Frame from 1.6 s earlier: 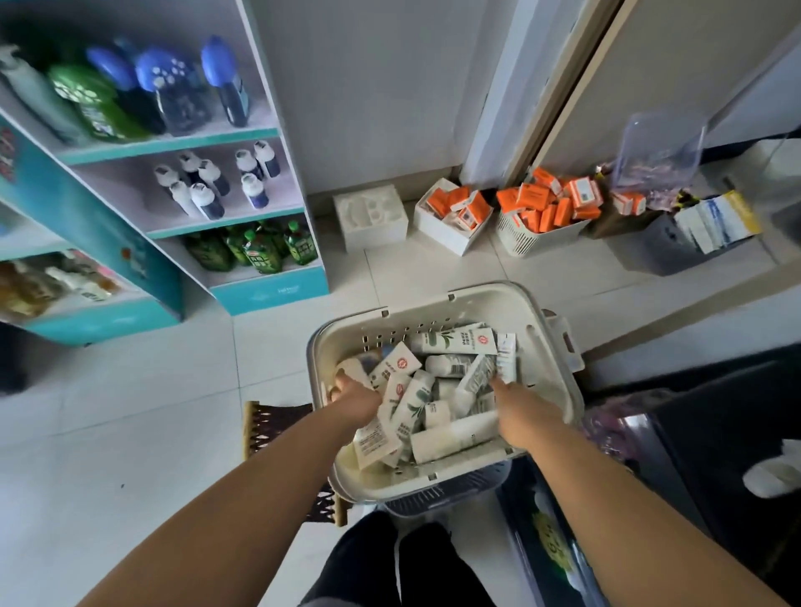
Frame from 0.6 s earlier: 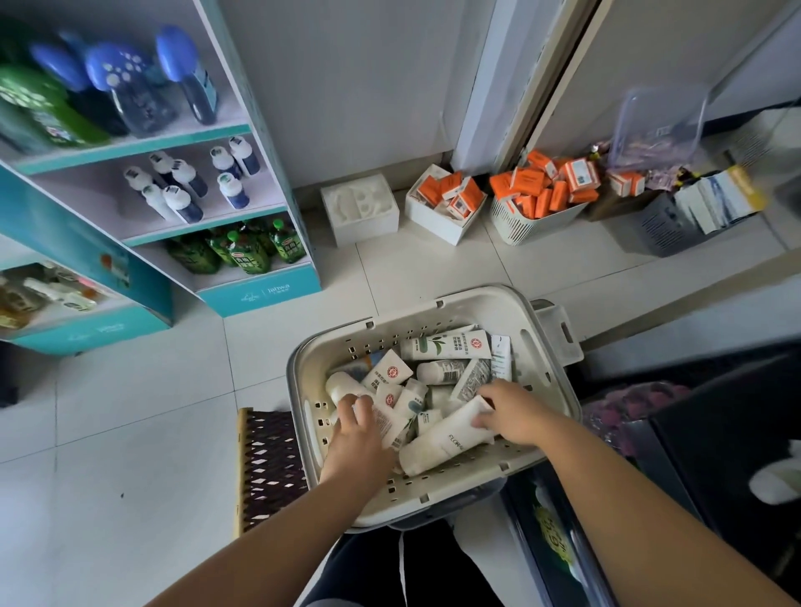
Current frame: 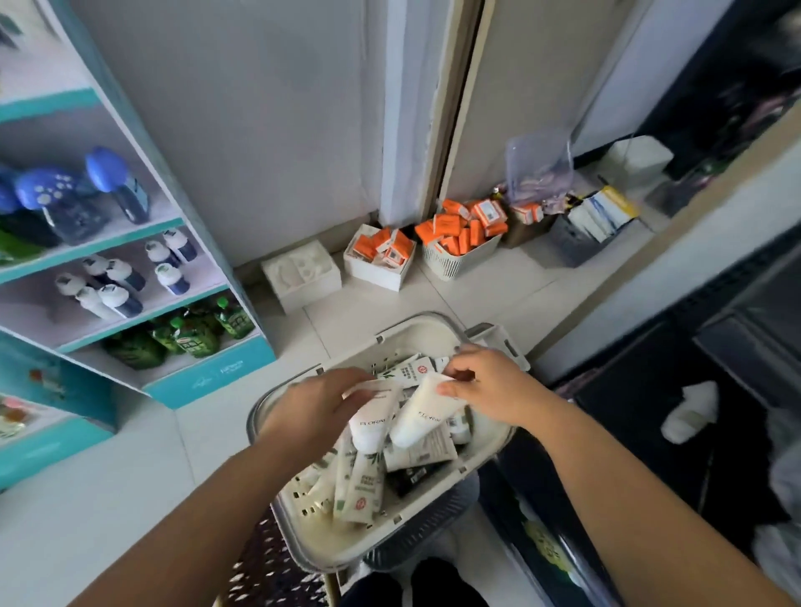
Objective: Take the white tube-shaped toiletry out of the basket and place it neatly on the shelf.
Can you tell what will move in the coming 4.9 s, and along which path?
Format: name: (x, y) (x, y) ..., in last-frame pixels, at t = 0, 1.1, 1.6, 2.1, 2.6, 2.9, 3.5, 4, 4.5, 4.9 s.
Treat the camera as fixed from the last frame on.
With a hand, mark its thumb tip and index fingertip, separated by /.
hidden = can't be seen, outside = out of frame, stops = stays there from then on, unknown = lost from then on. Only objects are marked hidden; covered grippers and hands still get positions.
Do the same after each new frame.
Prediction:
white FLORAL tube: (373, 417) outside outside outside outside stops
white FLORAL tube: (425, 411) outside outside outside outside outside stops
white tube with seaweed print: hidden hidden hidden hidden hidden hidden hidden hidden (346, 480) (345, 456)
left hand: (370, 386)/(373, 373) outside outside outside outside outside (493, 397)/(445, 266) (319, 402)/(294, 324) (349, 450)/(338, 415) (342, 457)/(339, 450)

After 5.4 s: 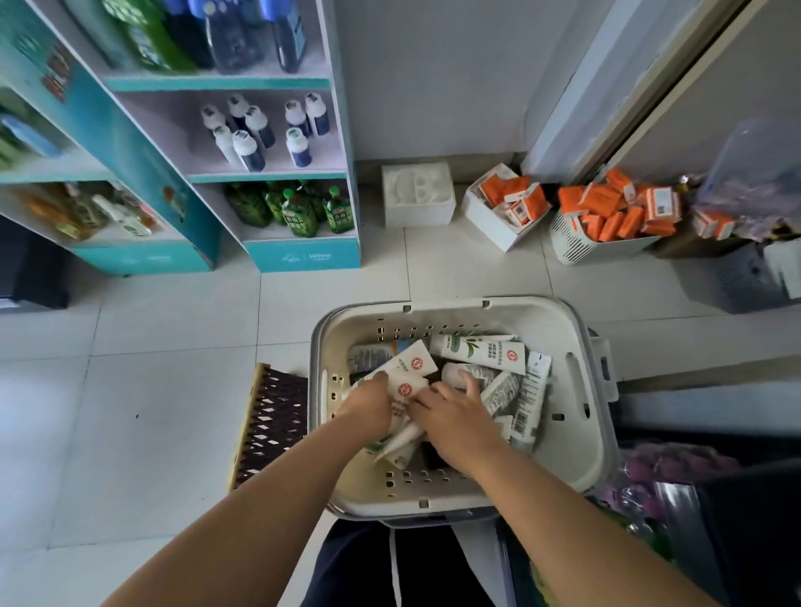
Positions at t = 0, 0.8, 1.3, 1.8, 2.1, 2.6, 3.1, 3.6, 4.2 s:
white tube with seaweed print: (394, 407) outside hidden hidden hidden hidden hidden hidden hidden
white tube with green leaf print: (407, 434) outside hidden hidden hidden hidden hidden hidden hidden
left hand: (383, 393)/(386, 385) outside unknown
right hand: (420, 428)/(406, 407) outside unknown

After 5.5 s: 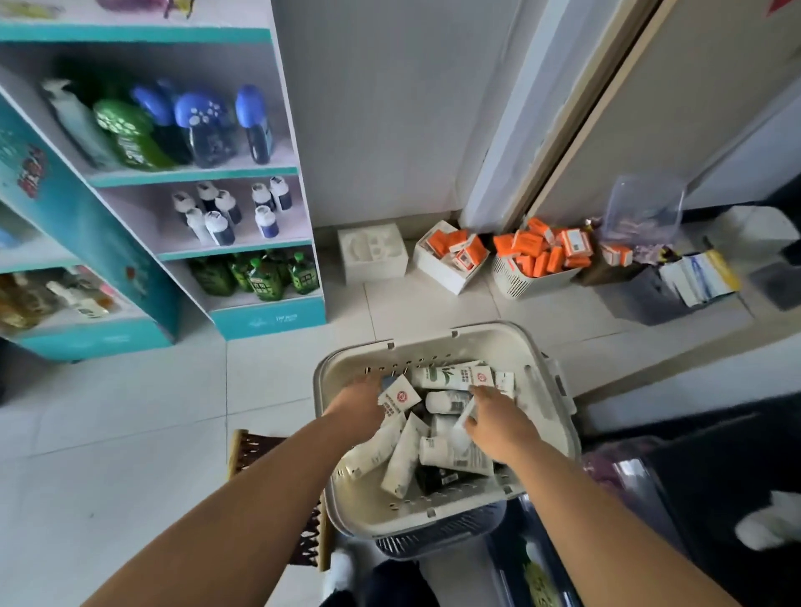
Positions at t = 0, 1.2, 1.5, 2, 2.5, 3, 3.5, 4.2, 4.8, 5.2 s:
white tube with green leaf print: (388, 403) (397, 393) (418, 393) (640, 469) outside hidden outside outside stops
white tube with green leaf print: (452, 377) (457, 373) (499, 381) (796, 523) hidden hidden hidden outside stops
left hand: (369, 405)/(382, 388) (398, 380)/(400, 371) (424, 368)/(423, 355) (658, 427)/(686, 413) unknown
right hand: (467, 417)/(471, 384) (470, 376)/(469, 373) (515, 374)/(516, 363) outside unknown

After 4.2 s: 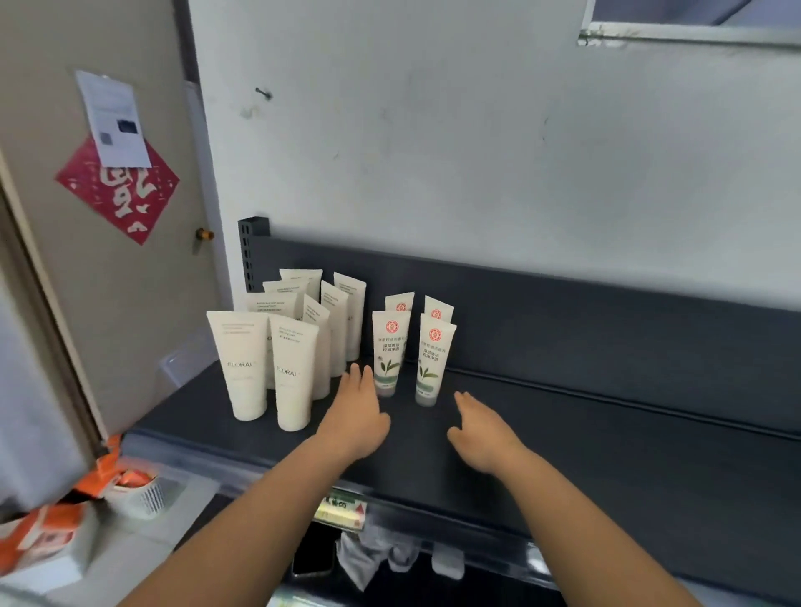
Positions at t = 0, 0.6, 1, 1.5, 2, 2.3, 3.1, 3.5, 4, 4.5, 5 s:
white tube with green leaf print: outside outside outside outside outside outside outside outside outside outside (263, 508)
white tube with green leaf print: outside outside outside outside outside outside outside outside outside outside (317, 505)
left hand: (380, 412)/(362, 365) (195, 582)/(196, 486) outside outside outside outside outside outside outside outside (273, 495)/(269, 466)
right hand: (452, 425)/(459, 387) (311, 514)/(302, 444) outside/(90, 513) outside outside outside outside outside outside outside (309, 484)/(317, 450)

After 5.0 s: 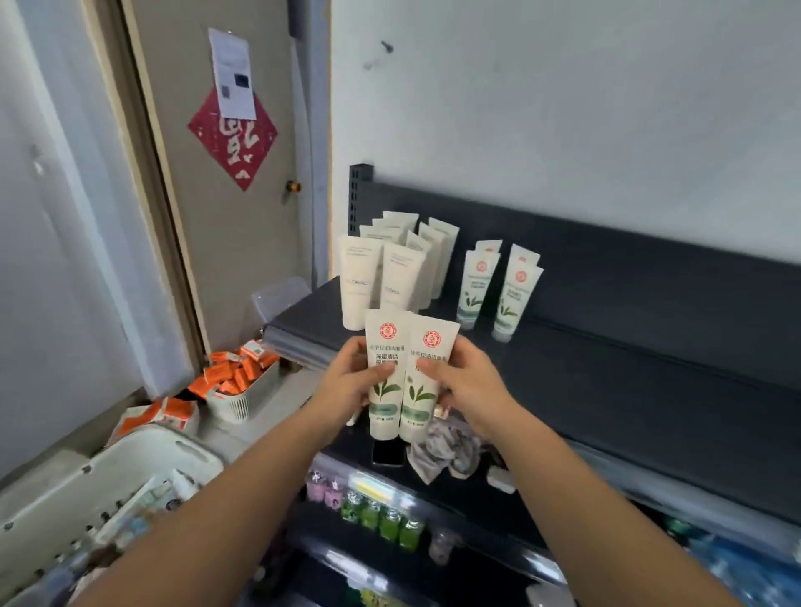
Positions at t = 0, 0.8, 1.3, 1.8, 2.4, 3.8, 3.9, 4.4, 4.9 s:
white tube with green leaf print: (387, 373) (475, 300) (472, 285) (483, 295) stops
white tube with green leaf print: (425, 378) (519, 314) (511, 302) (523, 308) stops
left hand: (391, 369)/(386, 350) (470, 315)/(465, 296) (473, 308)/(463, 289) (447, 369)/(431, 332) (316, 403)/(295, 352) (33, 570)/(11, 534) (41, 585)/(23, 557) (92, 606)/(85, 605) (120, 546)/(115, 534)
right hand: (418, 365)/(423, 343) (507, 319)/(516, 304) (502, 311)/(514, 298) (520, 380)/(525, 355) (408, 390)/(408, 348) (107, 493)/(114, 458) (114, 510)/(119, 477) (162, 554)/(154, 541) (180, 509)/(174, 483)

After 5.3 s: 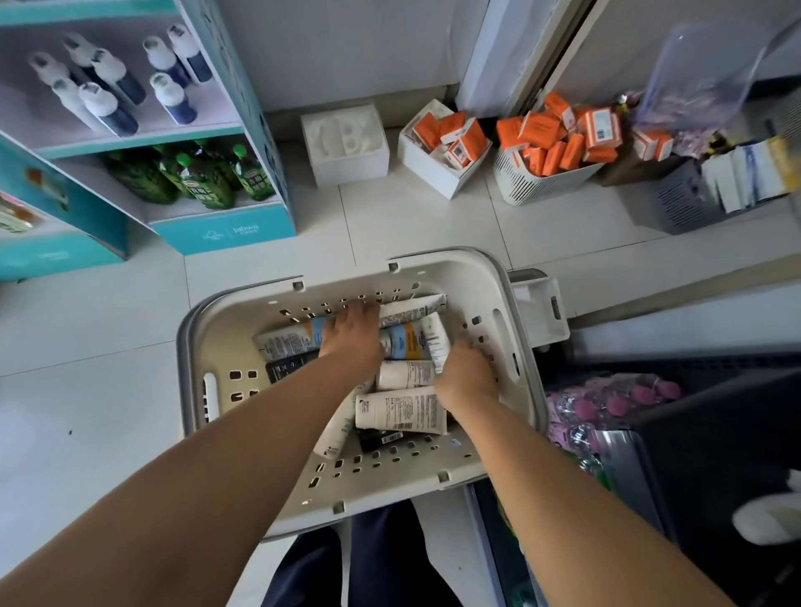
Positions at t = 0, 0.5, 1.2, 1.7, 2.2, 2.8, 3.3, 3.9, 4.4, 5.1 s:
white tube with green leaf print: (408, 309) (410, 322) (370, 338) (315, 423) outside hidden hidden hidden hidden hidden
white tube with green leaf print: (439, 347) (427, 358) (445, 366) (412, 497) outside hidden hidden hidden hidden hidden
left hand: (377, 343)/(374, 301) (395, 334)/(376, 307) (376, 336)/(381, 342) (351, 414)/(354, 385) outside unknown
right hand: (445, 374)/(456, 347) (429, 378)/(437, 359) (431, 371)/(425, 340) (380, 421)/(437, 372) outside unknown

